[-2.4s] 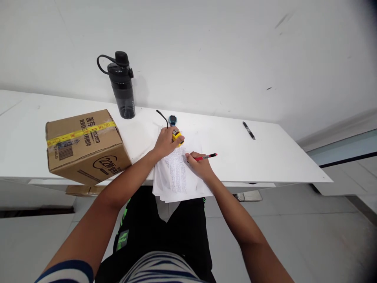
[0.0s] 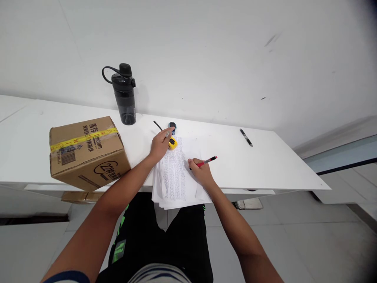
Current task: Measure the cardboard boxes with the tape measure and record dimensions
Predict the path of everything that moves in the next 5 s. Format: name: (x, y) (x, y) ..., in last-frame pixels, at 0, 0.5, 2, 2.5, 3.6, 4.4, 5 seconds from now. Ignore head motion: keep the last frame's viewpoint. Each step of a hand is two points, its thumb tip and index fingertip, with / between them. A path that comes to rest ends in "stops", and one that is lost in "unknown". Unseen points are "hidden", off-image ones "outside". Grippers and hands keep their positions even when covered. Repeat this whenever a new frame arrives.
yellow tape measure: (173, 144) (173, 144) (90, 157) (118, 124) (126, 128) (84, 180) (86, 145)
red pen: (204, 163) (207, 165) (187, 151) stops
left hand: (171, 133)/(175, 128) (172, 133)/(174, 127) outside/(9, 189) (34, 122)/(75, 147) (47, 152)/(34, 176) (91, 125)/(82, 141) (26, 58)/(29, 84)
right hand: (189, 160)/(194, 170) (192, 157)/(192, 165) (91, 171)/(83, 153) (121, 141)/(112, 120) (130, 137)/(135, 130) (37, 231)/(65, 169) (90, 160)/(49, 99)

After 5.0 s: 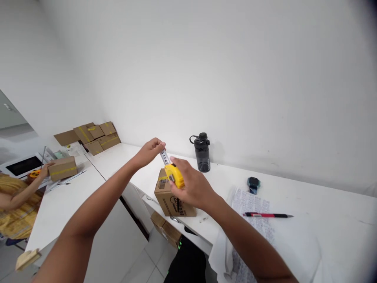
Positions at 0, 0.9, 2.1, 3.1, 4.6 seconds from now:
cardboard box with yellow tape: (173, 195) (178, 194) (180, 184) stops
yellow tape measure: (174, 175) (211, 157) (194, 178) (207, 172) (225, 214)
left hand: (167, 143)/(165, 149) (187, 207)/(184, 172) (171, 168)/(166, 178) (169, 175)/(166, 172) (208, 191)/(239, 208)
right hand: (173, 182)/(168, 159) (201, 162)/(224, 148) (190, 179)/(185, 173) (204, 173)/(197, 163) (221, 229)/(230, 204)

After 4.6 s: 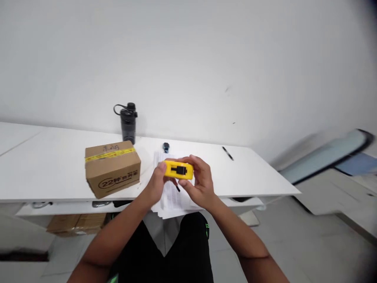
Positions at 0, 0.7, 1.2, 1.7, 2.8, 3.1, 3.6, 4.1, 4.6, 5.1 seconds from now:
yellow tape measure: (178, 170) (170, 156) stops
red pen: hidden (179, 158) (198, 176) stops
left hand: (161, 158)/(178, 164) (163, 151)/(167, 153) (169, 151)/(169, 153) (173, 153)/(170, 154) stops
right hand: (180, 180)/(188, 157) (183, 159)/(181, 158) (188, 171)/(185, 180) (185, 174)/(187, 182) (186, 173)/(190, 183) stops

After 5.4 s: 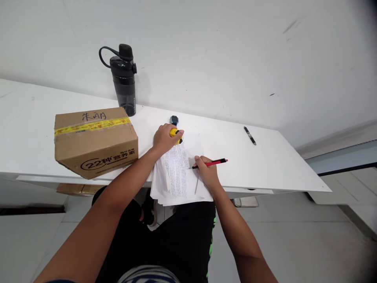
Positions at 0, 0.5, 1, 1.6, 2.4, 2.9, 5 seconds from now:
yellow tape measure: (176, 135) (176, 136) (176, 135) (174, 135) (173, 221) hidden (137, 121)
red pen: (210, 164) (210, 163) (210, 163) (209, 153) (183, 146) stops
left hand: (182, 131)/(177, 132) (182, 133)/(177, 127) (181, 132)/(177, 127) (175, 129)/(172, 130) (215, 198)/(177, 173) unknown
right hand: (195, 156)/(196, 168) (195, 156)/(197, 168) (195, 157)/(196, 168) (206, 150)/(210, 141) (194, 163)/(207, 137) (168, 254)/(199, 176) (145, 119)/(144, 116)

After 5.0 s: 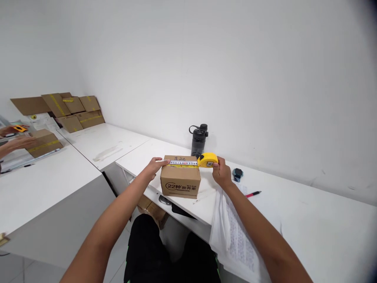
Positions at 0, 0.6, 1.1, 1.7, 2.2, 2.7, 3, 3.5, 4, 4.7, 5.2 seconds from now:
cardboard box with yellow tape: (180, 176) (180, 176) (180, 176) (180, 176) (180, 176) (180, 176) (180, 176) (178, 178) (189, 179) (196, 179) (196, 179)
yellow tape measure: (207, 160) (199, 169) (186, 178) (188, 174) (183, 186) (183, 185) (193, 177) (232, 145) (232, 147) (209, 162) (223, 162)
left hand: (171, 159)/(164, 161) (178, 145)/(173, 139) (189, 153)/(184, 152) (189, 156)/(182, 158) (190, 156)/(183, 158) (191, 155)/(183, 160) (186, 138)/(181, 144) (209, 183)/(205, 158) (182, 180)/(178, 164) (204, 156)/(189, 164) (181, 159)/(172, 164)
right hand: (214, 161)/(213, 159) (195, 177)/(204, 174) (179, 184)/(190, 180) (179, 181)/(184, 163) (172, 196)/(180, 174) (172, 193)/(180, 174) (187, 183)/(192, 165) (223, 153)/(244, 138) (227, 154)/(235, 137) (211, 172)/(217, 156) (227, 164)/(225, 155)

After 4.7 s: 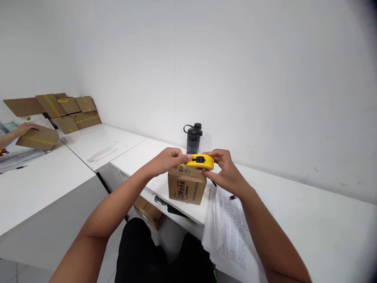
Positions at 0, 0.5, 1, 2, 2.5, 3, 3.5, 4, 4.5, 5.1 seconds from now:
cardboard box with yellow tape: (187, 182) (187, 182) (187, 182) (191, 169) (191, 169) (192, 169) (193, 169) (196, 169) stops
yellow tape measure: (200, 162) (215, 162) (217, 162) (216, 155) stops
red pen: (234, 197) (234, 197) (234, 197) (253, 183) (288, 240) (284, 236) (285, 238) (288, 240) (293, 242) (292, 241)
left hand: (194, 156)/(180, 164) (174, 159)/(165, 165) (179, 160)/(174, 168) (180, 156)/(176, 154) (179, 155)/(177, 153) (180, 156)/(179, 154) (179, 156)/(179, 154) (181, 156)/(182, 155) stops
right hand: (202, 171)/(207, 156) (219, 163)/(217, 154) (220, 166)/(217, 156) (262, 192)/(254, 189) (258, 213)/(264, 232) (257, 215)/(260, 232) (258, 216)/(264, 234) (259, 218)/(268, 237) (264, 218)/(273, 237) (263, 219)/(269, 236)

